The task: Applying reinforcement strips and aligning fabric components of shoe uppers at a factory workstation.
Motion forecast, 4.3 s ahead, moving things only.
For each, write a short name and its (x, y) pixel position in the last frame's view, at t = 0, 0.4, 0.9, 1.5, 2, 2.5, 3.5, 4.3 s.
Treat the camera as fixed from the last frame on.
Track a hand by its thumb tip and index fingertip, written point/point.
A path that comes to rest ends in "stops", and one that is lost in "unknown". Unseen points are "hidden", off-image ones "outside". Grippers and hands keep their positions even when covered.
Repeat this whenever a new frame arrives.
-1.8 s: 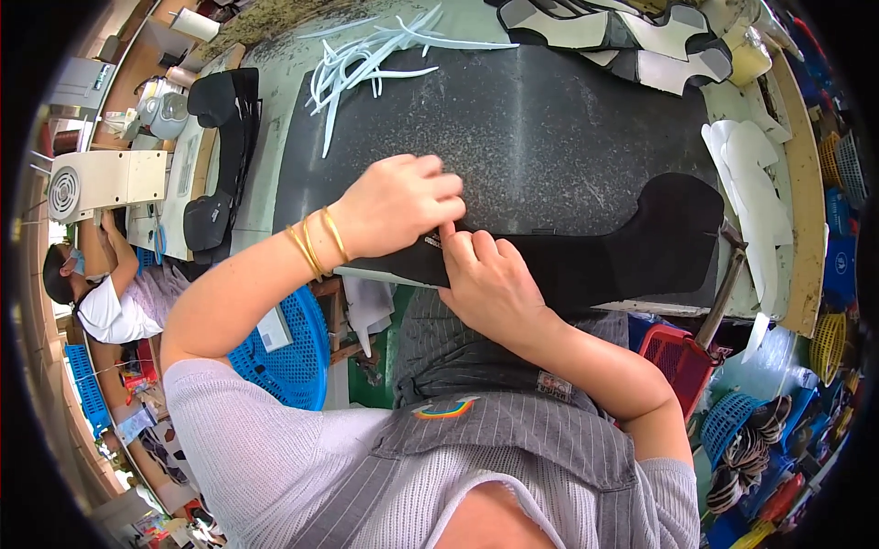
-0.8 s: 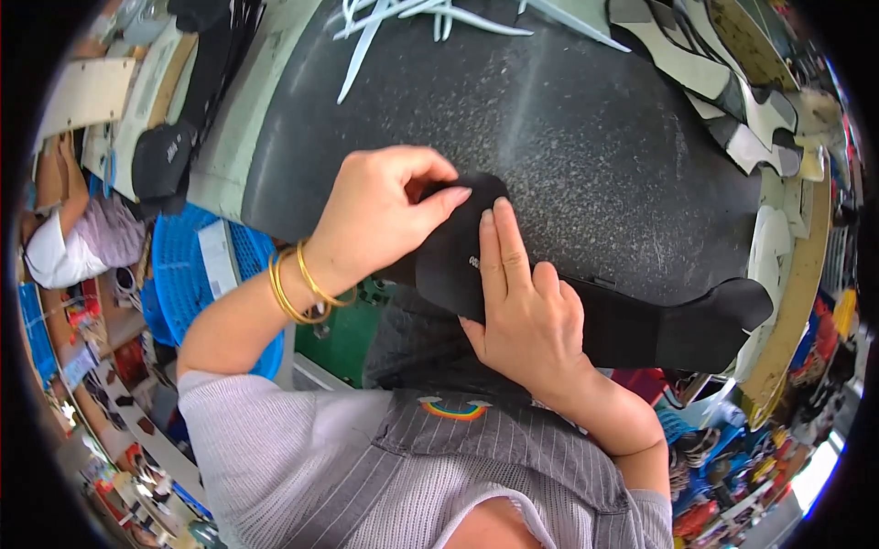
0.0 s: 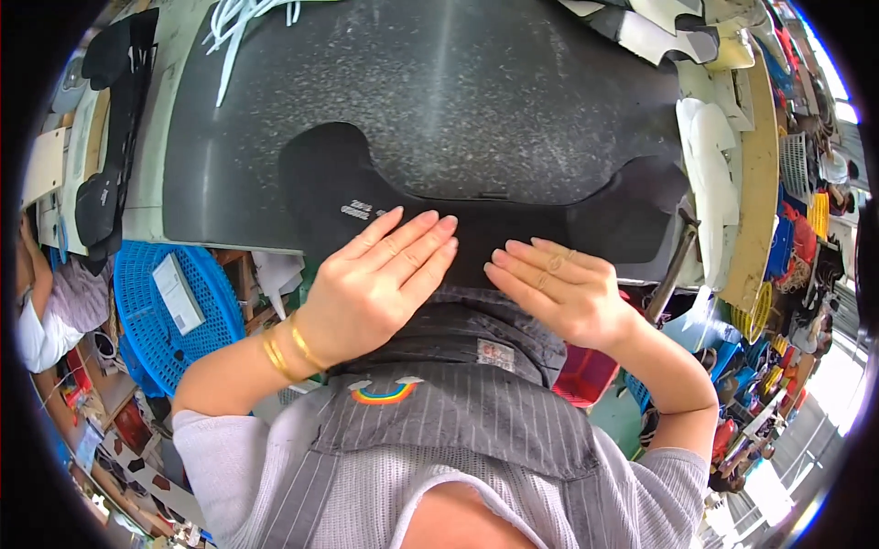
black shoe upper: (483, 236) (491, 224) (419, 150) (66, 127) (126, 104) (117, 113) (146, 156) hidden
stack of black shoe uppers: (121, 130) (121, 130) (121, 130) (121, 130) (121, 130) (100, 127) (111, 208) (208, 294)
left hand: (428, 278)/(452, 242) (461, 278)/(493, 248) (349, 207)/(375, 159) (100, 138)/(86, 129) (149, 134)/(127, 92) (146, 123)/(123, 94) (172, 175)/(140, 140) (227, 324)/(210, 294)
right hand: (518, 289)/(501, 263) (560, 278)/(567, 219) (456, 203)/(444, 139) (446, 162)/(428, 188) (520, 180)/(512, 193) (513, 193)/(504, 207) (502, 196)/(494, 205) (476, 214)/(474, 211)

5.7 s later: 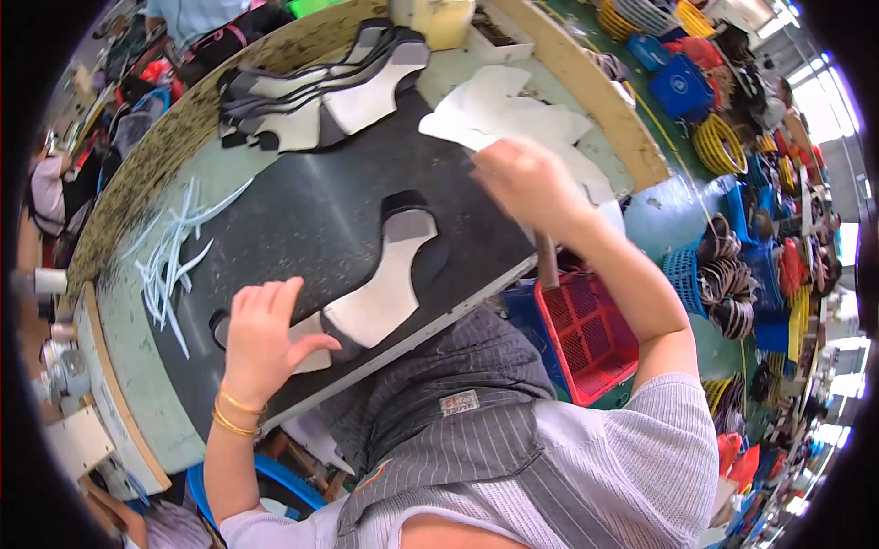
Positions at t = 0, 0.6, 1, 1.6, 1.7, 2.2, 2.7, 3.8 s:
black shoe upper with cream lining: (350, 318) (382, 312) stops
bunch of white reinforcement pieces: (519, 124) (533, 129) (526, 117) (517, 76) (492, 60) (573, 20) (517, 173) (513, 160)
left hand: (335, 341)/(299, 291) (554, 186)/(558, 169) (550, 142)/(539, 139) (481, 68)/(470, 69) (448, 47)/(437, 52) (536, 41)/(555, 13) (515, 248)/(521, 219) (377, 304)/(379, 267)
right hand: (489, 184)/(486, 167) (591, 201)/(611, 165) (604, 192)/(605, 170) (612, 210)/(619, 184) (619, 214)/(625, 190) (623, 208)/(634, 190) (578, 196)/(579, 183) (459, 305)/(445, 266)

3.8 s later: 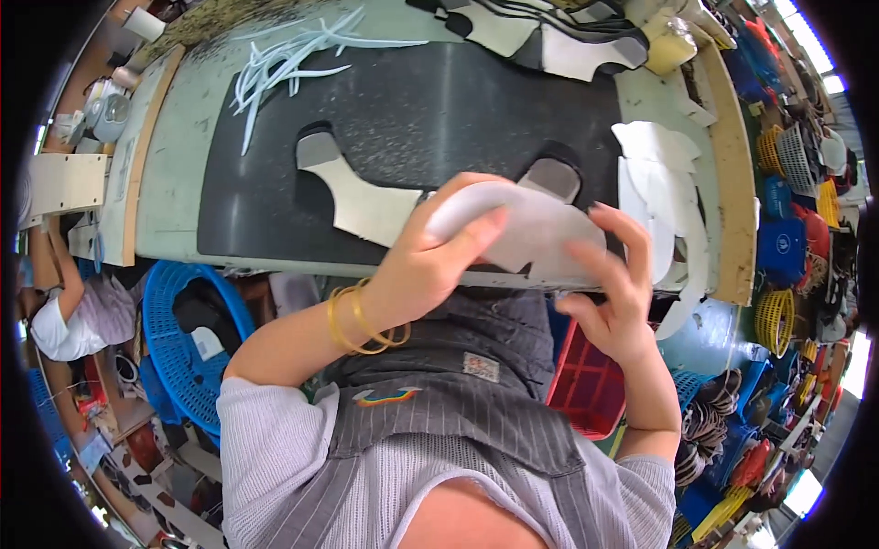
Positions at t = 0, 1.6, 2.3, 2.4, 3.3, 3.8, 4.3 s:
black shoe upper with cream lining: (419, 220) (428, 254) (433, 223) (431, 236) (433, 247) (437, 241) (423, 272)
white notched reinforcement piece: (519, 231) (434, 229) (438, 199) (439, 210) (437, 244) (449, 248) (427, 280)
light blue foam strip: (378, 43) (378, 43) (378, 43) (378, 43) (378, 43) (349, 69) (454, 257)
left hand: (508, 218)/(520, 190) (405, 250)/(432, 194) (405, 213)/(431, 192) (406, 214)/(430, 195) (406, 274)/(420, 258) (418, 284)/(432, 255) (415, 309)/(413, 265)
right hand: (559, 273)/(581, 230) (460, 257)/(453, 207) (470, 228)/(462, 198) (465, 226)/(460, 191) (486, 265)/(457, 246) (382, 81)/(388, 79) (422, 246)/(416, 230)

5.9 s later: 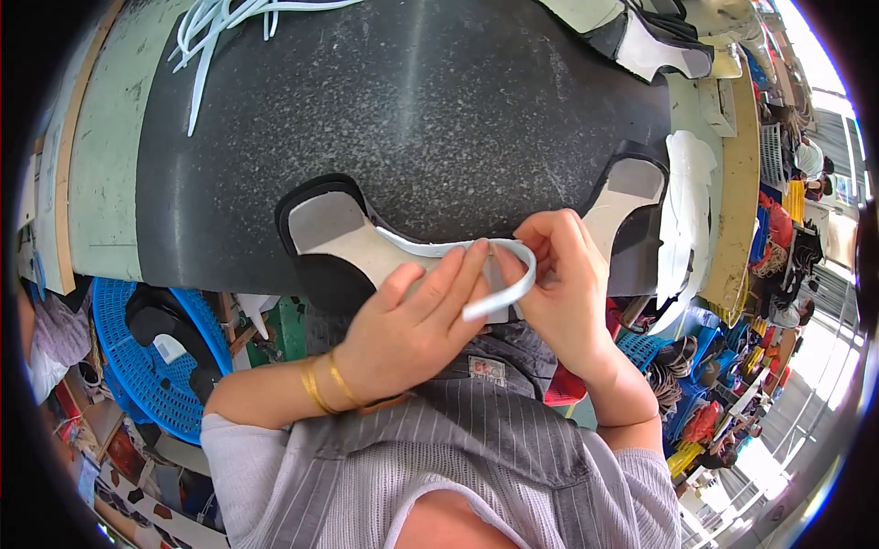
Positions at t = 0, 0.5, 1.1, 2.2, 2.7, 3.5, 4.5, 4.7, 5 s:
black shoe upper with cream lining: (474, 272) (491, 271) (478, 270) (515, 260) (457, 226) (472, 271) (458, 255) stops
white notched reinforcement piece: (483, 291) (512, 284) (479, 280) (542, 266) (491, 269) hidden hidden hidden hidden
light blue foam strip: (497, 244) (505, 243) (509, 242) (541, 241) (439, 241) hidden hidden hidden hidden
left hand: (463, 311)/(466, 272) (520, 354)/(502, 260) (573, 335)/(556, 239) (500, 297)/(530, 255) (465, 296)/(483, 277) (428, 271)/(440, 249) (506, 305)/(508, 277) (513, 286)/(533, 257) (555, 253)/(545, 244)
right hand: (505, 252)/(517, 240) (551, 250)/(558, 237) (578, 231)/(585, 216) (600, 343)/(590, 333) (495, 261)/(488, 211) (512, 295)/(503, 251) (591, 286)/(632, 270) (539, 298)/(543, 282) (548, 291)/(558, 254)

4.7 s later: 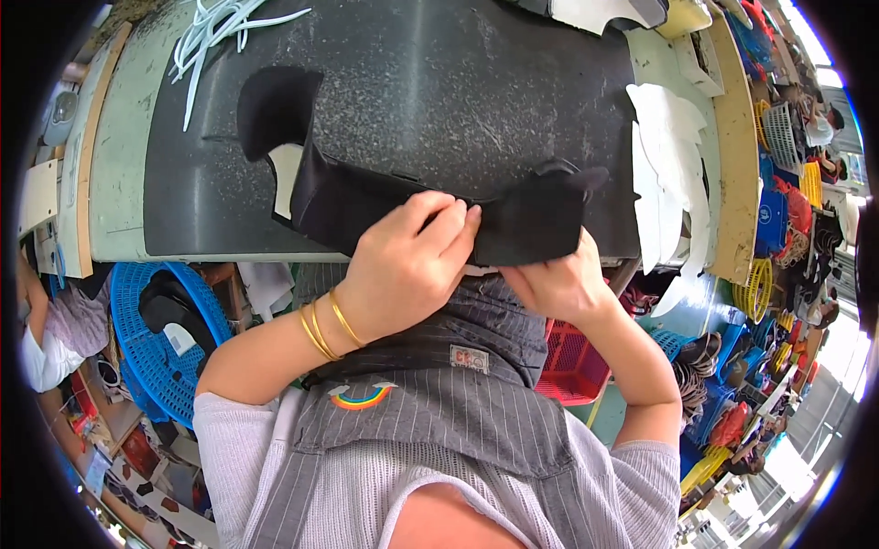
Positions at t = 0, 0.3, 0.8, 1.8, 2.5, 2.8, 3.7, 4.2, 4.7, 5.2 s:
black shoe upper with cream lining: (405, 213) (405, 215) (414, 223) (415, 226) (409, 234) (419, 222) (400, 211) (419, 213) stops
left hand: (461, 246)/(475, 212) (497, 206)/(490, 200) (495, 261)/(513, 218) (499, 258)/(522, 215) (504, 259)/(536, 194) (410, 277)/(434, 250) (303, 191)/(281, 169) (289, 194)/(278, 186) (304, 160)/(288, 176) (305, 181)/(299, 169)
right hand: (504, 267)/(503, 246) (510, 257)/(511, 213) (568, 148)/(551, 168) (535, 182)/(539, 173) (562, 168)/(575, 157) (504, 291)/(496, 225) (370, 247)/(345, 212) (367, 278)/(323, 201) (343, 268)/(308, 194) (336, 269)/(308, 195)

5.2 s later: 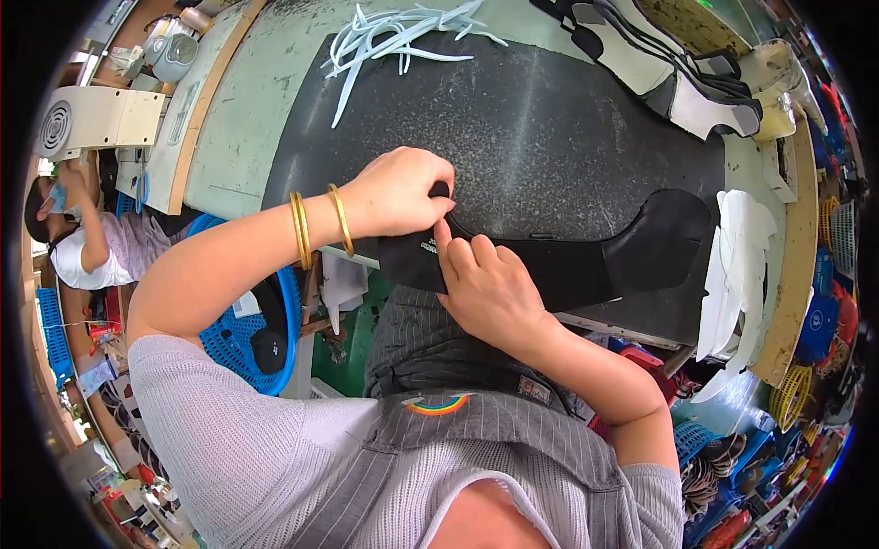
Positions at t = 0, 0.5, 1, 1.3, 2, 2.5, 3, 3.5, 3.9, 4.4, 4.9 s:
black shoe upper with cream lining: (543, 272) (549, 277) (540, 274) (539, 269) (541, 264) (273, 117) (268, 124) stops
black shoe upper with cream lining: hidden hidden hidden hidden (658, 87) (654, 77) (659, 174) (533, 201) stops
white notched reinforcement piece: hidden hidden hidden hidden hidden hidden hidden (717, 291) (766, 266) (759, 260) (533, 220)
left hand: (444, 211)/(439, 197) (430, 195)/(429, 152) (442, 252)/(458, 223) (457, 305)/(472, 248) (500, 271)/(519, 258) (298, 134)/(293, 114) (624, 196)/(644, 124) (677, 306)/(700, 287) (705, 279)/(720, 235) (570, 291)/(602, 248) (478, 214)/(475, 182)
right hand: (446, 294)/(445, 224) (464, 300)/(449, 224) (463, 295)/(439, 253) (511, 315)/(499, 286) (610, 269)/(602, 254) (656, 100)/(680, 67) (689, 184)/(719, 113) (716, 351)/(729, 318) (794, 314)/(791, 308) (765, 307)/(779, 277) (574, 229)/(570, 189)

